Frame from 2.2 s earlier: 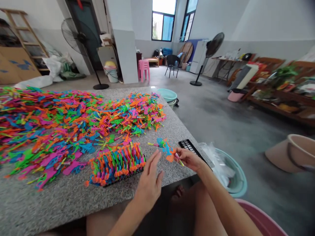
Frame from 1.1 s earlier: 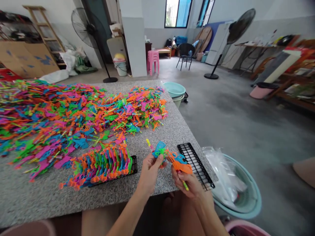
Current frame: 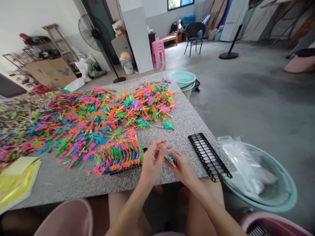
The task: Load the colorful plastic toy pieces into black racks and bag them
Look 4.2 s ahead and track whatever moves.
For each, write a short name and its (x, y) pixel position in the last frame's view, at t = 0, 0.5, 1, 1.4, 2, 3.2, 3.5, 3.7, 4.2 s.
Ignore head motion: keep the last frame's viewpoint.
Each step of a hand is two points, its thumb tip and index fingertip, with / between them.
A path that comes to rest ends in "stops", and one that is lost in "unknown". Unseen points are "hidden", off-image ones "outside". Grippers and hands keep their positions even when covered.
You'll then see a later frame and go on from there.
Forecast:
blue and orange toy gun: (170, 160) (143, 145) hidden hidden hidden hidden hidden hidden hidden
blue and green toy gun: (167, 125) (167, 125) (167, 125) (154, 138) (160, 143) hidden hidden hidden hidden
pink and orange toy gun: hidden hidden hidden hidden hidden (165, 114) (172, 115) (174, 128) (147, 151)
left hand: (162, 144)/(162, 138) (141, 152)/(144, 148) (141, 152)/(144, 144) (142, 152)/(145, 145) (141, 151)/(145, 145) (146, 158)/(146, 152) (145, 159)/(145, 154) (143, 165)/(143, 160) (140, 166)/(143, 161)
right hand: (166, 159)/(163, 157) (145, 150)/(142, 148) (146, 145)/(142, 141) (165, 142)/(159, 142) (166, 137)/(164, 138) (169, 116)/(169, 112) (173, 124)/(172, 123) (168, 138)/(171, 138) (145, 153)/(144, 151)

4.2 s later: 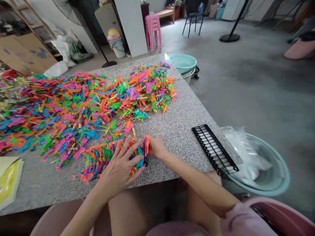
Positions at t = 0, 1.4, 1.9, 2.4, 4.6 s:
black rack filled with colorful toys: (112, 161) (112, 161) (112, 161) (112, 161) outside
clear plastic bag: hidden (247, 157) outside outside (164, 191)
right hand: (145, 149)/(143, 146) (233, 168)/(245, 172) outside (288, 229)/(282, 231) (181, 216)/(178, 219)

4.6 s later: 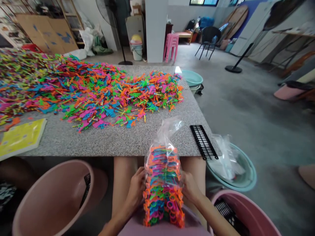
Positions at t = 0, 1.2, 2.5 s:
clear plastic bag: (164, 157) (162, 173) outside
left hand: (152, 172)/(152, 174) (143, 199)/(145, 199) unknown
right hand: (173, 174)/(170, 177) (185, 202)/(182, 204) unknown

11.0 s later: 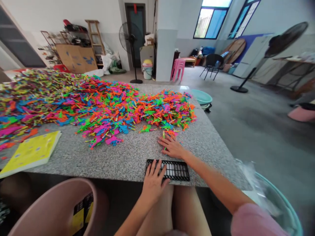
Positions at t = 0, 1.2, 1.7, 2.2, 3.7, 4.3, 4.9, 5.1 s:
black plastic grid rack: (168, 170) (168, 164) stops
blue and orange toy gun: hidden (198, 147) (176, 155) (151, 163) (149, 161) (149, 161) hidden hidden
orange and green toy gun: hidden (174, 146) (174, 146) (174, 146) (174, 146) (176, 145) (171, 158) (164, 163)
left hand: (168, 178)/(167, 166) (180, 183)/(176, 166) (179, 183)/(179, 170) (178, 181)/(177, 168) (179, 190)/(177, 177) (156, 166)/(157, 153) (154, 168)/(156, 164) (154, 169)/(159, 161)
right hand: (162, 152)/(158, 143) (193, 150)/(197, 150) unknown

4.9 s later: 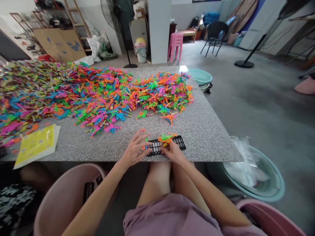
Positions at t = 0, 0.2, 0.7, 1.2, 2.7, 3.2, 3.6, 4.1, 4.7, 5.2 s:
orange and green toy gun: (166, 139) (160, 144) (153, 149) (147, 144) (147, 144) hidden hidden hidden hidden hidden
pink and orange toy gun: (170, 118) (170, 118) (170, 118) (170, 118) (148, 138) (146, 141) (146, 141) hidden hidden hidden
blue and orange toy gun: hidden hidden hidden hidden (163, 124) (166, 127) (173, 120) (154, 148) (149, 146) (148, 146)
left hand: (150, 149)/(152, 145) (150, 150)/(155, 142) (149, 150)/(153, 137) (149, 151)/(152, 145) (149, 151)/(153, 144) (147, 152)/(151, 145) (147, 151)/(150, 144) (148, 151)/(152, 141) (151, 151)/(151, 142) (150, 153)/(149, 145)
right hand: (160, 147)/(161, 146) (152, 154)/(154, 154) (151, 154)/(150, 151) (167, 131)/(165, 126) (146, 141)/(145, 141) (161, 124)/(162, 127) (172, 126)/(170, 125) (152, 153)/(153, 153) (153, 156)/(152, 154) (151, 119)/(148, 117)

